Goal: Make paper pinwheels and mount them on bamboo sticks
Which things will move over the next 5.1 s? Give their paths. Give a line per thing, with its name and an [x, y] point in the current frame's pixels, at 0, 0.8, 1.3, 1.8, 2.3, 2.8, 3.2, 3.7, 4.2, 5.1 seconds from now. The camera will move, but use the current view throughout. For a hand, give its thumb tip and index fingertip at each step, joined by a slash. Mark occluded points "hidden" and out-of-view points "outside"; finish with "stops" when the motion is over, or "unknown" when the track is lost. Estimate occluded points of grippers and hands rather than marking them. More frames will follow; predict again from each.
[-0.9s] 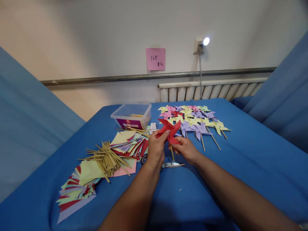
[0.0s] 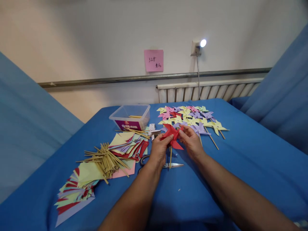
red paper pinwheel on a bamboo stick: [172, 136] [175, 136] [171, 136] [170, 137] [170, 137] [166, 134] [167, 133] [208, 125] [214, 130] [218, 136]
left hand: [175, 136]/[171, 134] [175, 135]/[174, 136] [173, 136]/[171, 136] [170, 135]/[168, 136] [171, 136]/[168, 137] [165, 133]/[161, 134] [166, 132]/[162, 134] [175, 133]/[174, 132] [182, 140]/[180, 138] [108, 189]/[106, 183]
right hand: [180, 132]/[180, 127] [176, 135]/[179, 133] [171, 141]/[176, 128] [169, 146]/[175, 125] [170, 143]/[175, 126] [166, 148]/[170, 148] [166, 148]/[170, 148] [209, 138]/[209, 142] [221, 141]/[221, 146] [138, 176]/[134, 168]

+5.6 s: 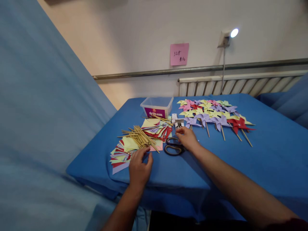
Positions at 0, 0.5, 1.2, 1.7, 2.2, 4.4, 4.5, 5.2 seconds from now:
left hand: [151, 154]/[151, 148] [163, 141]/[166, 131] [162, 135]/[164, 128] [161, 134]/[163, 129] [161, 134]/[162, 129] [158, 132]/[161, 127] [159, 132]/[162, 129] [164, 135]/[165, 133]

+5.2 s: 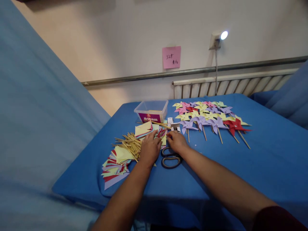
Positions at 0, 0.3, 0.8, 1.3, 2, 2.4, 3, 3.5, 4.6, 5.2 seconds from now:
pink square paper sheet: hidden hidden hidden hidden hidden hidden [168, 135] [168, 134] [194, 117] [192, 125]
left hand: [161, 142]/[162, 139] [158, 142]/[160, 140] [161, 141]/[159, 144] [160, 141]/[162, 139] [163, 144]/[164, 140] [162, 143]/[163, 139] [161, 144]/[163, 140] [163, 145]/[163, 141] [184, 123]/[185, 123] [185, 125]/[182, 125]
right hand: [167, 138]/[165, 137] [165, 140]/[162, 138] [161, 138]/[163, 143] [161, 140]/[163, 143] [164, 144]/[165, 144] [164, 142]/[166, 142] [169, 138]/[172, 140] [170, 135]/[174, 138] [210, 125]/[208, 123] [198, 124]/[195, 121]

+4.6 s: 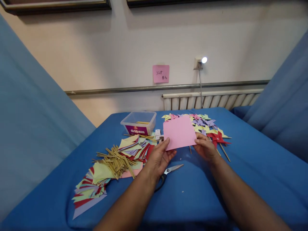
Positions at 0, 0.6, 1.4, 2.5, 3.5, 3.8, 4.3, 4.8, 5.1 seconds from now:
pink square paper sheet: [180, 132] [179, 140] [182, 135] [179, 133] [179, 133] [179, 134] [174, 146] stops
left hand: [169, 139]/[172, 138] [172, 140]/[170, 139] [170, 143]/[169, 133] [168, 138]/[166, 141] [167, 138]/[163, 139] [167, 138]/[163, 136] [173, 142]/[171, 145] stops
right hand: [194, 141]/[193, 139] [184, 139]/[183, 136] [189, 137]/[189, 139] [190, 137]/[193, 141] [190, 136]/[194, 133] [190, 136]/[192, 138] [186, 144]/[188, 145] [186, 144]/[189, 145] [184, 143]/[185, 141]

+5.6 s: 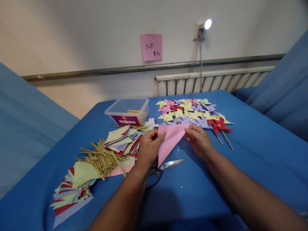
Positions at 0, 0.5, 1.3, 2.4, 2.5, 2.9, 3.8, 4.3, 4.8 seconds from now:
pink square paper sheet: [168, 137] [170, 138] [171, 137] [177, 127] [177, 126] [181, 125] [175, 128] [175, 128] [177, 130]
left hand: [166, 133]/[165, 138] [166, 133]/[164, 138] [168, 133]/[165, 139] [177, 136]/[175, 135] [173, 135]/[171, 136] [162, 131]/[160, 134] [173, 137]/[169, 139] [174, 136]/[171, 136] [172, 134]/[172, 133]
right hand: [185, 130]/[189, 135] [196, 121]/[189, 133] [180, 133]/[182, 137] [181, 130]/[182, 130] [182, 129]/[184, 130] [185, 127]/[188, 129] [180, 130]/[184, 137] [183, 128]/[183, 131] [182, 130]/[181, 130]

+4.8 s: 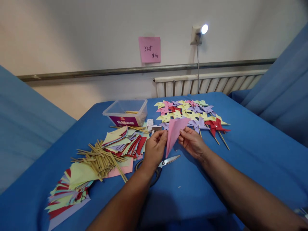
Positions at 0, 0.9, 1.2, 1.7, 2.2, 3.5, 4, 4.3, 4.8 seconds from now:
pink square paper sheet: [175, 131] [174, 137] [174, 137] [170, 136] [179, 136] [175, 123] [170, 126] [169, 131] [173, 134]
left hand: [170, 134]/[170, 133] [167, 141]/[165, 142] [164, 141]/[165, 141] [168, 138]/[165, 132] [161, 140]/[169, 131] [162, 131]/[161, 135] [162, 135]/[156, 124] [165, 137]/[161, 140] [167, 138]/[163, 146]
right hand: [180, 131]/[179, 131] [184, 131]/[177, 127] [181, 133]/[174, 128] [177, 136]/[176, 132] [184, 136]/[181, 131] [189, 127]/[190, 130] [186, 131]/[192, 134] [185, 134]/[191, 136] [182, 136]/[182, 126]

